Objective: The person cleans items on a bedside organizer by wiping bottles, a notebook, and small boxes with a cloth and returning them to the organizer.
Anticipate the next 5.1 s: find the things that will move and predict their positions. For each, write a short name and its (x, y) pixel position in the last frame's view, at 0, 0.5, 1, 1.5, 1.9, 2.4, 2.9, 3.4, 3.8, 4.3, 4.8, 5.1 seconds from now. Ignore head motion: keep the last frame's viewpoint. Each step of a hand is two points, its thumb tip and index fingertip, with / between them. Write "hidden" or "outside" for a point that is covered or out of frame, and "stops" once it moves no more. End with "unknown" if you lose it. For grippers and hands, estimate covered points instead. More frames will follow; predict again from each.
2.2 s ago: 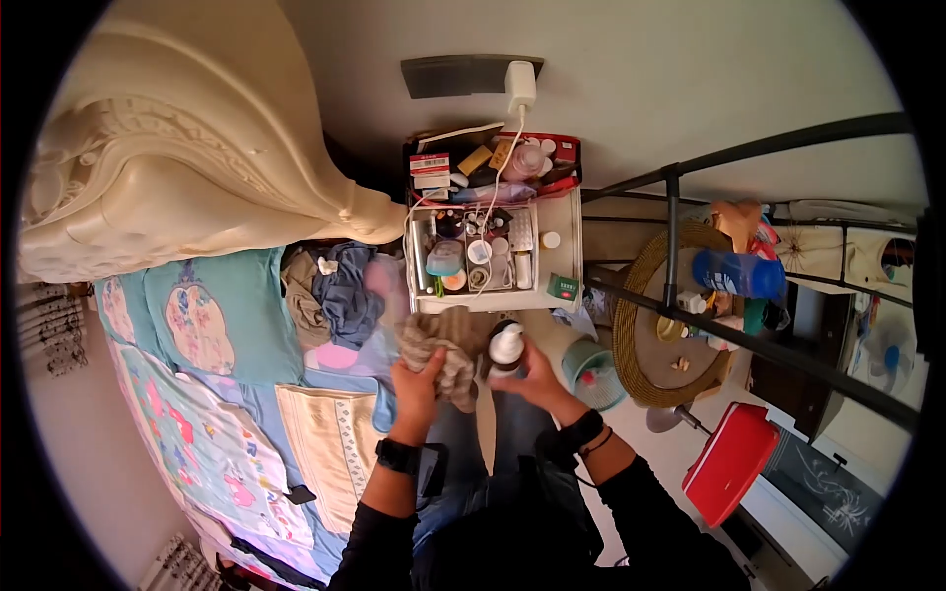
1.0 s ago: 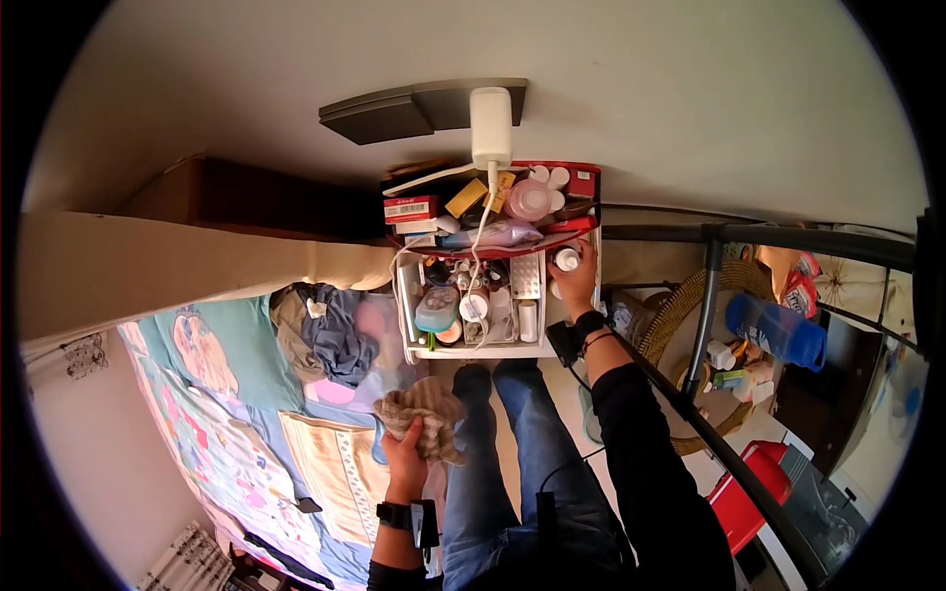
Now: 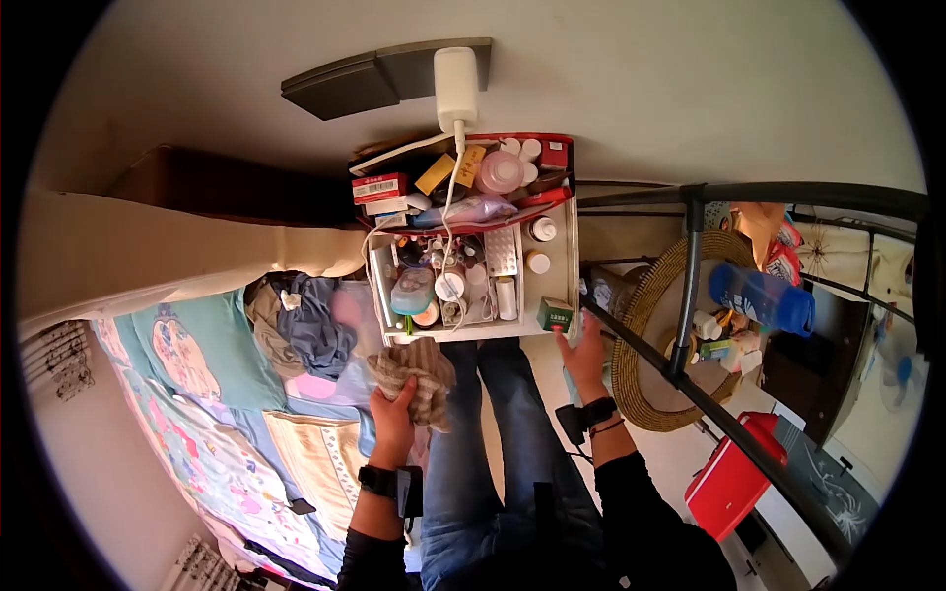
beige striped cloth: (414, 377) (411, 373) (404, 369) (400, 366) (379, 348) (361, 357) (353, 370) (362, 368) (363, 358) (347, 358) (329, 358) (326, 342)
small green box: (554, 315) (554, 311) (540, 295) (543, 298) (527, 300) stops
black notebook: (402, 154) (402, 154) (402, 154) (402, 154) (402, 154) (402, 154) (402, 154) (378, 154) (367, 228) (380, 321) (396, 320) (413, 327)
left hand: (415, 380)/(412, 372) (410, 373)/(409, 365) (402, 369)/(401, 360) (398, 364)/(399, 355) (373, 346)/(375, 337) (355, 356)/(356, 348) (348, 371)/(349, 362) (351, 369)/(355, 359) (345, 362)/(357, 347) (343, 350)/(346, 327) (322, 347)/(327, 332) (356, 372)/(328, 340)
right hand: (561, 330)/(583, 311) (545, 321)/(568, 308) (528, 303)/(553, 289) (531, 301)/(563, 291) (559, 287)/(557, 323) (361, 235)/(353, 206) (365, 196)/(374, 181) (385, 143)/(378, 161) (376, 268)/(395, 302) (428, 389)/(421, 387) (442, 350)/(451, 308) (444, 360)/(453, 318)

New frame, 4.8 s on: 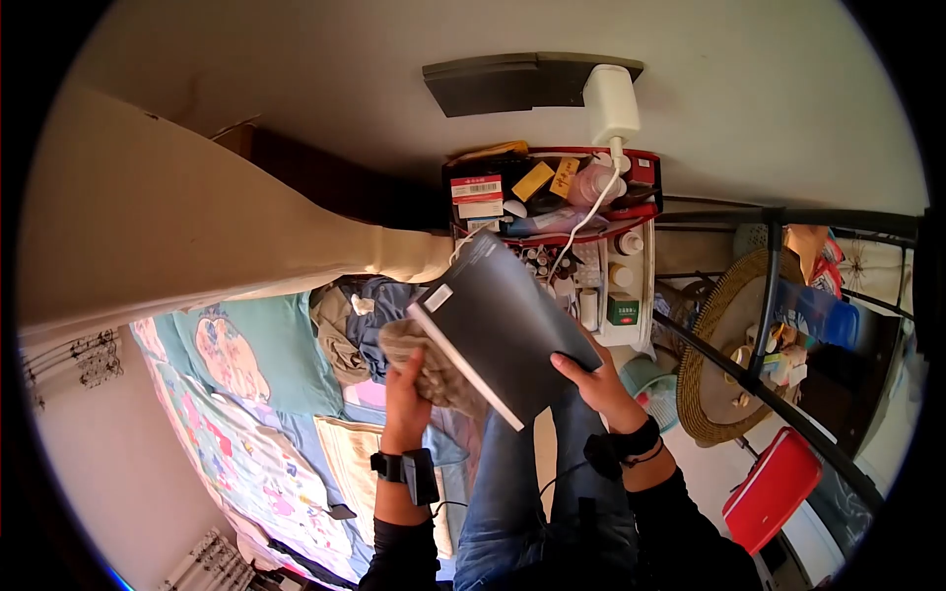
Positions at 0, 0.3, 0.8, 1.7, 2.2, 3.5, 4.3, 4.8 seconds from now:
beige striped cloth: (424, 366) (436, 350) (469, 327) (470, 365) (477, 409) (495, 237) (486, 246) (487, 247)
black notebook: (504, 328) (517, 335) (515, 383) (536, 392) (506, 410) (455, 178) (460, 170) (469, 180)
left hand: (419, 355)/(421, 340) (469, 381)/(437, 348) (474, 353)/(486, 329) (450, 402)/(484, 372) (465, 437)/(464, 408) (470, 249)/(474, 192) (470, 272)/(472, 206) (473, 272)/(471, 205)
right hand: (555, 359)/(562, 318) (552, 369)/(559, 327) (545, 403)/(546, 352) (572, 397)/(558, 362) (555, 369)/(573, 331) (520, 176)/(482, 154) (493, 160)/(475, 153) (504, 163)/(488, 156)

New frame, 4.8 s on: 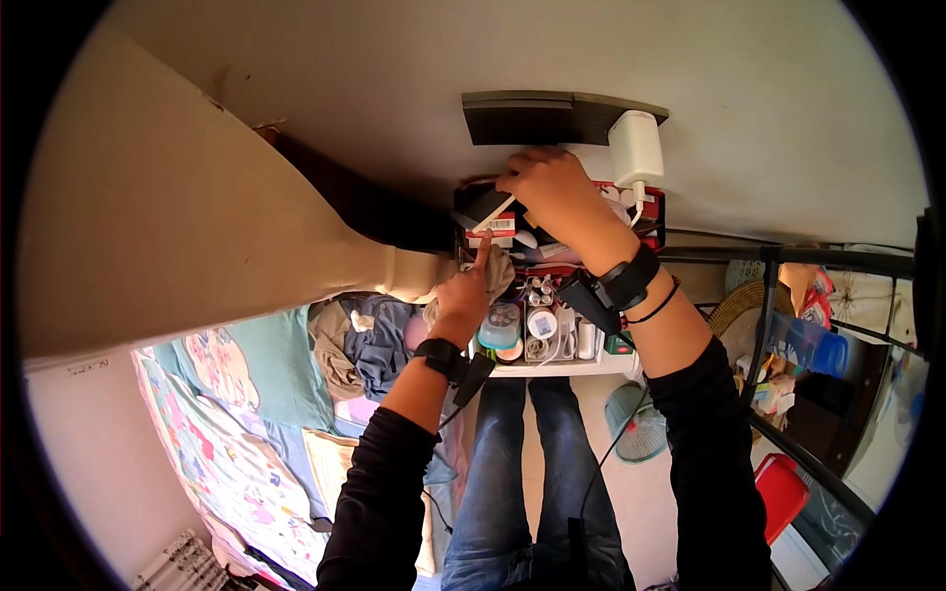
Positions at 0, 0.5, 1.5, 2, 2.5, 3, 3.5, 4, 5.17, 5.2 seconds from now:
beige striped cloth: (495, 273) (496, 273) (496, 276) (497, 275) (493, 269) (498, 273) (492, 264) (494, 281) (483, 434) (481, 433)
black notebook: (489, 208) (508, 202) (478, 209) (473, 210) (499, 192) stops
left hand: (479, 297)/(482, 231) (479, 299)/(481, 233) (485, 302)/(484, 235) (477, 293)/(484, 236) (472, 287)/(479, 228) (484, 300)/(481, 233) (476, 287)/(485, 226) (489, 304)/(477, 255) (470, 445)/(464, 420) (467, 445)/(461, 420)
right hand: (525, 194)/(509, 186) (547, 199)/(537, 191) (503, 218)/(496, 206) (493, 220)/(485, 199) (535, 348)/(533, 330) (597, 407)/(594, 396) (589, 427)/(588, 417) (584, 420)/(583, 409) (545, 359)/(561, 346) (542, 358)/(556, 346)

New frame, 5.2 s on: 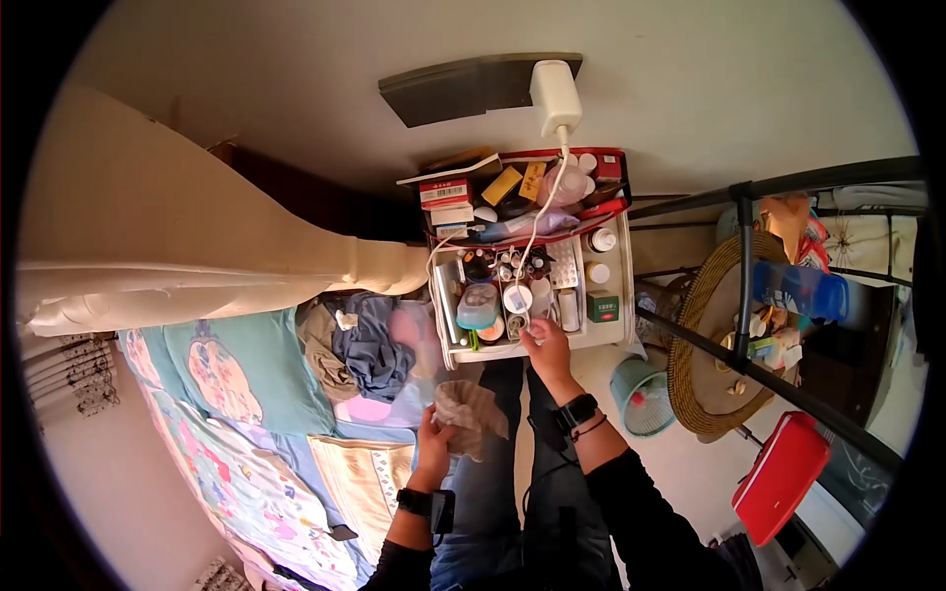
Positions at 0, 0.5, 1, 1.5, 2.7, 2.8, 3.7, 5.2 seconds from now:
beige striped cloth: (469, 415) (485, 460) outside outside (366, 526) (375, 523) outside outside
left hand: (456, 428)/(447, 404) (474, 472)/(461, 449) outside/(523, 568) outside (309, 535)/(337, 487) (318, 526)/(345, 483) outside/(539, 576) outside
right hand: (521, 332)/(534, 319) (565, 371)/(574, 351) outside/(560, 579) outside/(601, 574) (429, 538)/(424, 476) (431, 535)/(420, 482) outside outside

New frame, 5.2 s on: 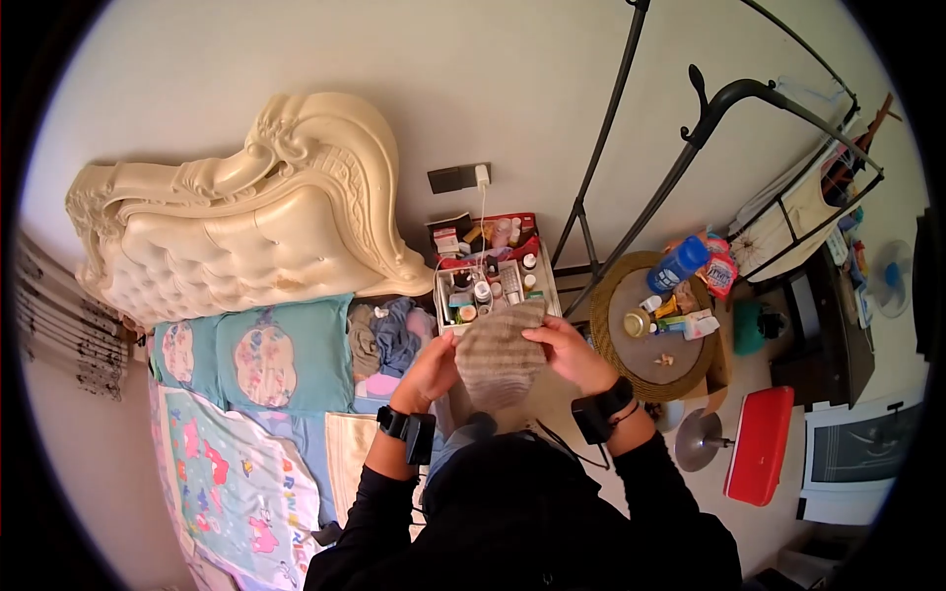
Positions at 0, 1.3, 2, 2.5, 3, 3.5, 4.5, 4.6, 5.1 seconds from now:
beige striped cloth: (500, 355) (512, 289) (499, 341) (489, 296) (506, 293) (488, 313) (523, 358) (520, 352) (529, 345)
left hand: (455, 339)/(483, 333) (490, 302)/(492, 271) (446, 302)/(435, 297) (439, 245)/(442, 256) (499, 263)/(504, 245) (453, 248)/(479, 237) (462, 318)/(479, 314) (482, 351)/(505, 328) (515, 335)/(496, 292)
right hand: (530, 325)/(511, 320) (549, 296)/(559, 279) (548, 319)/(555, 296) (521, 275)/(531, 270) (514, 260)/(495, 267) (530, 318)/(505, 290) (552, 309)/(501, 322) (551, 313)/(505, 322) (560, 344)/(528, 312)

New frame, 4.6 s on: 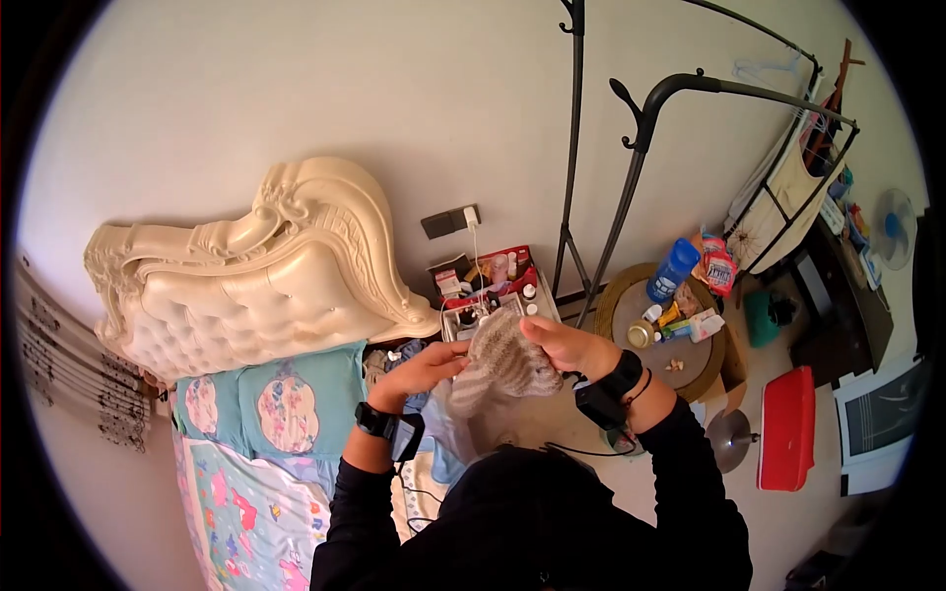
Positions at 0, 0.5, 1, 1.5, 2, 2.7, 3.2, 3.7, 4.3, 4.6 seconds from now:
beige striped cloth: (503, 363) (512, 357) (501, 383) (468, 335) (527, 358) (559, 381) (557, 388) (559, 376) (522, 397) (501, 426)
left hand: (471, 367)/(490, 345) (501, 351)/(480, 315) (450, 377)/(467, 362) (469, 368)/(476, 332) (458, 372)/(454, 342) (507, 386)/(510, 369) (502, 372)/(505, 376) (471, 358)/(523, 354) (501, 392)/(516, 391) (494, 417)/(503, 418)
right hand: (519, 323)/(487, 339) (535, 351)/(506, 327) (543, 377)/(527, 326) (550, 336)/(529, 334) (573, 329)/(541, 329) (587, 363)/(570, 366) (601, 364)/(583, 371) (599, 330)/(568, 331) (552, 382)/(548, 369) (527, 411)/(523, 417)

